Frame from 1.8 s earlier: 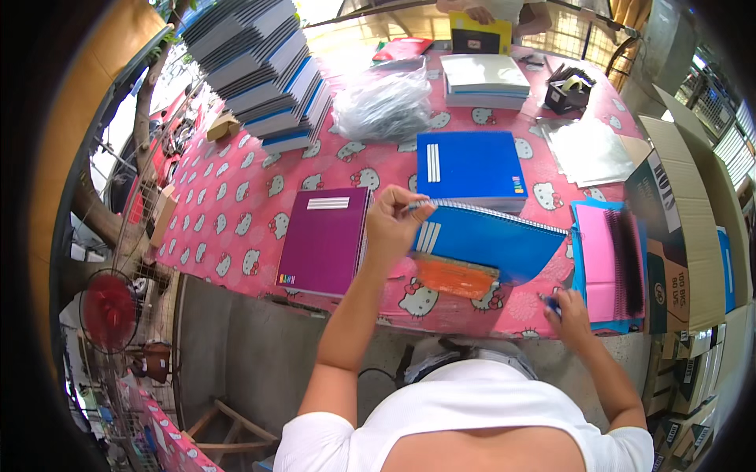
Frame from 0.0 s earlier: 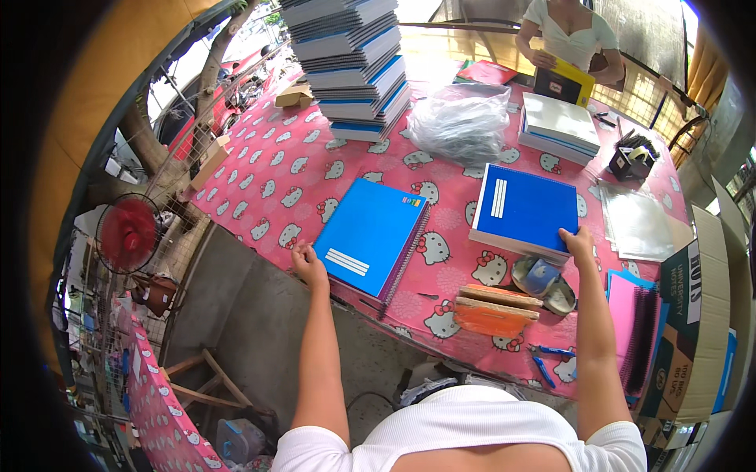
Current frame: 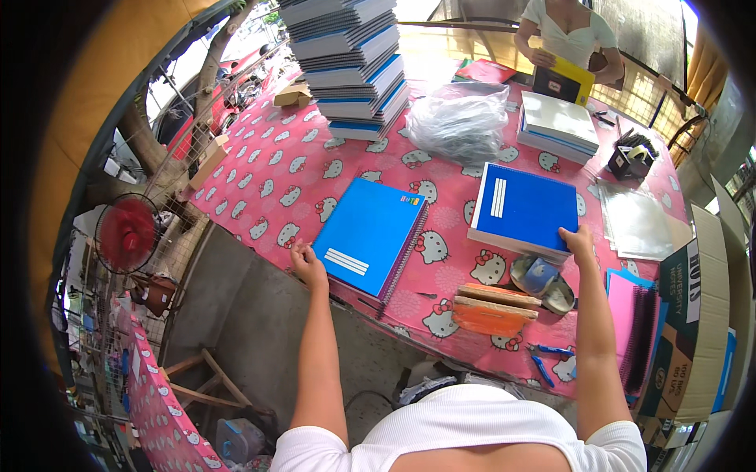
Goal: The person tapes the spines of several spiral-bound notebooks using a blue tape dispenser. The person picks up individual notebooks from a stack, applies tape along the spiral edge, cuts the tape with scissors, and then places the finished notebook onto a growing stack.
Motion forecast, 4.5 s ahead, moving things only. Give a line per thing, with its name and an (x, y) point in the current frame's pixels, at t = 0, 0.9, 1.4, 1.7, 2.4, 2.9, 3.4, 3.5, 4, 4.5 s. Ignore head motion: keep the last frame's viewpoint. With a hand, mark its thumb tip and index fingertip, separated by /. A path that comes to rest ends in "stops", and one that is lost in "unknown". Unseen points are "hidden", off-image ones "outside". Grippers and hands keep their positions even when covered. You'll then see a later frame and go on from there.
dark blue notebook: (528, 208) (539, 238) (482, 293) stops
black spiral binding coil: hidden hidden hidden hidden hidden (596, 340) (587, 339) (586, 337) (578, 335) (575, 345)
left hand: (307, 245)/(301, 239) (471, 234)/(451, 206) (448, 287)/(429, 247) (494, 302)/(460, 268) (553, 318)/(559, 312) (555, 328)/(553, 319) (555, 328)/(555, 318) (554, 326)/(554, 314) (549, 330)/(552, 318) (539, 334)/(541, 316)
right hand: (561, 229)/(572, 229) (565, 290)/(579, 271) (522, 333)/(539, 310) (520, 337)/(534, 318) (626, 296)/(628, 283) (582, 336)/(585, 322) (576, 335)/(574, 328) (580, 331)/(581, 326) (565, 333)/(572, 325) (541, 306)/(554, 287)

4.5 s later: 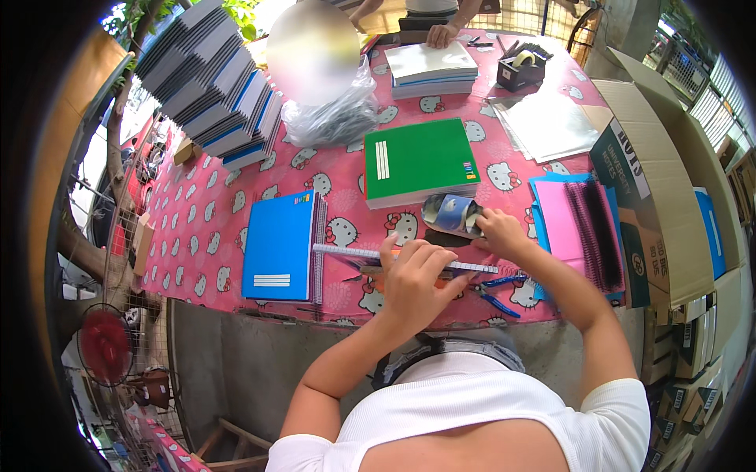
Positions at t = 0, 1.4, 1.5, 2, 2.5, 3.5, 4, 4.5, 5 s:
dark blue notebook: (390, 261) (412, 262) (415, 262) (408, 261) (390, 263) (391, 265) (392, 261) (370, 272) (385, 264)
blue-strapped slide sandal: (455, 215) (464, 223) (455, 204) (439, 201) (384, 211) (388, 234) stops
black spiral binding coil: (508, 273) (500, 266) (498, 247) (479, 244) (432, 243) (414, 238) (414, 223) (410, 237) (422, 241)
left hand: (464, 275)/(453, 257) (417, 259)/(399, 246) (409, 259)/(391, 246) (386, 249)/(359, 237) (353, 245)/(326, 223) (350, 244)/(345, 233) (351, 236)/(345, 235) (349, 248)/(342, 233) (342, 249)/(335, 235)
right hand: (474, 243)/(480, 221) (478, 246)/(458, 219) (467, 228)/(451, 199) (437, 232)/(415, 204) (408, 229)/(388, 206) (475, 174)/(471, 149) (370, 305)/(371, 243) (357, 270)/(370, 241) (354, 273)/(359, 249)

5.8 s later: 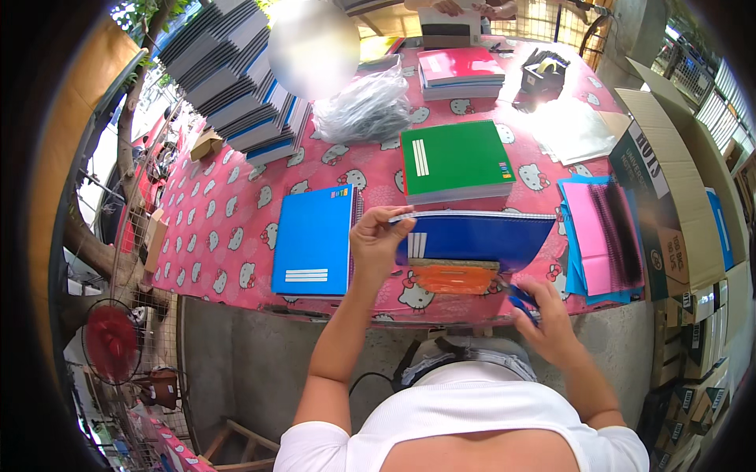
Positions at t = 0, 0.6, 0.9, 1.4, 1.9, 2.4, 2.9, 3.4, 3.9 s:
dark blue notebook: (475, 238) (512, 235) (358, 206) (316, 241) stops
green notebook: (455, 157) (455, 157) (455, 157) (455, 157) (455, 157) (470, 152) (472, 206) (453, 251) (460, 243)
blue-handled cutting pliers: (521, 300) (502, 280) (530, 280) (536, 285) stops
black spiral binding coil: (478, 214) (514, 217) (355, 175) (353, 244) (361, 241) stops
left hand: (408, 221)/(401, 213) (478, 237)/(470, 231) (211, 206)/(213, 206) (342, 186)/(342, 172) (338, 195)/(336, 186) (370, 170)/(354, 151) (412, 222)/(398, 199) (417, 265)/(380, 237) (521, 259)/(524, 215)
right hand: (515, 315)/(523, 286) (512, 273)/(491, 270) (528, 289)/(537, 271) (532, 227)/(535, 217) (515, 162)/(519, 163) (523, 157)/(532, 142) (521, 243)/(522, 222) (498, 264)/(501, 241) (585, 196)/(599, 195)

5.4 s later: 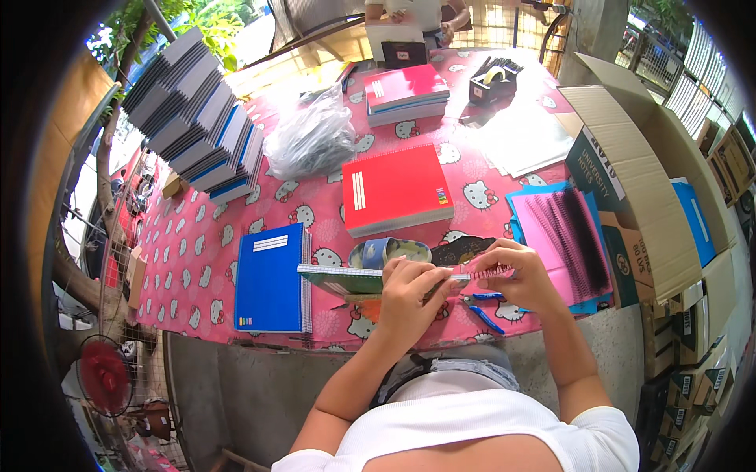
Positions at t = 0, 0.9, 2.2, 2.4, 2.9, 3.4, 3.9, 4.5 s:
black spiral binding coil: (494, 274) (486, 275) (486, 274) (484, 273) (491, 289) (485, 279) (474, 281) (471, 278)
right hand: (481, 279)/(476, 266) (471, 277)/(465, 266) (471, 280)/(466, 269) (473, 276)/(468, 264) (477, 298)/(472, 284) (482, 288)/(479, 265) (474, 282)/(471, 270) (462, 293)/(462, 269)

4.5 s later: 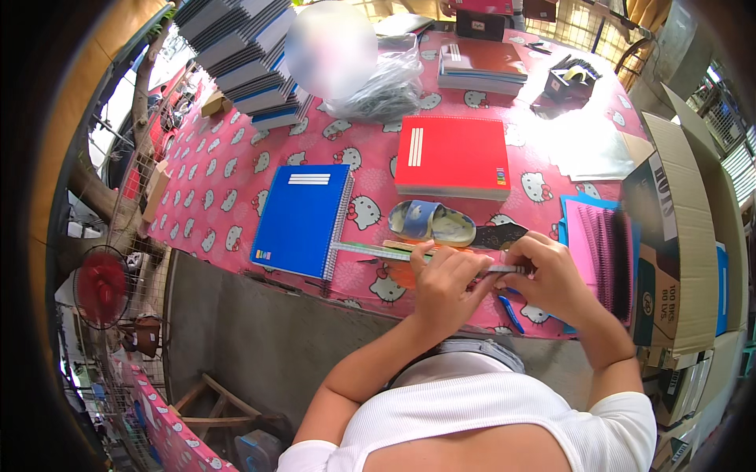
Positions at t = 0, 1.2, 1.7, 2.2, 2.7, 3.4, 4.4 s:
green notebook: (411, 257) (416, 249) (411, 264) (402, 251) (407, 246) (447, 251) (440, 250)
blue-strapped slide sandal: (431, 223) (431, 223) (431, 223) (580, 216) (507, 236) (467, 217) (420, 207)
black spiral binding coil: (520, 270) (542, 275) (540, 289) (533, 274) (531, 275) (518, 248) (469, 244)
left hand: (495, 277)/(488, 261) (502, 270)/(503, 254) (482, 292)/(480, 275) (476, 272)/(472, 252) (477, 268)/(464, 249) (428, 248)/(409, 231) (384, 235)/(352, 207)
right hand: (506, 283)/(513, 259) (522, 267)/(523, 260) (492, 238)/(496, 228) (520, 227)/(512, 212) (521, 250)/(511, 224) (478, 238)/(471, 210) (444, 222)/(422, 193)

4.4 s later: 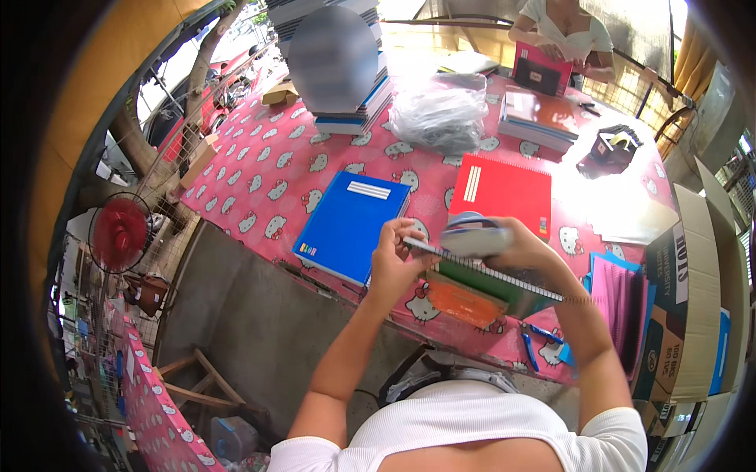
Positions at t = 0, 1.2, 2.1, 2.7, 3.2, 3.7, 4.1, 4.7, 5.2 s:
green notebook: (482, 278) (487, 273) (509, 259) (349, 225) stops
red notebook: (503, 195) (503, 195) (503, 195) (503, 195) (503, 195) (511, 197) (507, 196) (511, 193) (517, 185)
blue-handled cutting pliers: (534, 340) (530, 345) (504, 306) (537, 336) stops
blue-strapped slide sandal: (475, 236) (501, 259) stops
black spiral binding coil: (508, 278) (493, 251) (515, 236) (385, 236) stops
left hand: (437, 255)/(413, 224) (436, 235)/(433, 227) (456, 236)/(439, 236) (293, 241)/(293, 241) (272, 251)/(280, 247) (471, 303)/(489, 277) (469, 296)/(491, 274) (471, 300)/(492, 273) (470, 234)/(462, 220)
right hand: (491, 254)/(477, 224) (521, 355)/(535, 336) (505, 313)/(508, 301) (432, 183)/(436, 179) (428, 179)/(435, 168) (541, 211)/(558, 213) (486, 203)/(492, 178) (459, 212)/(455, 202) (473, 186)/(469, 179)

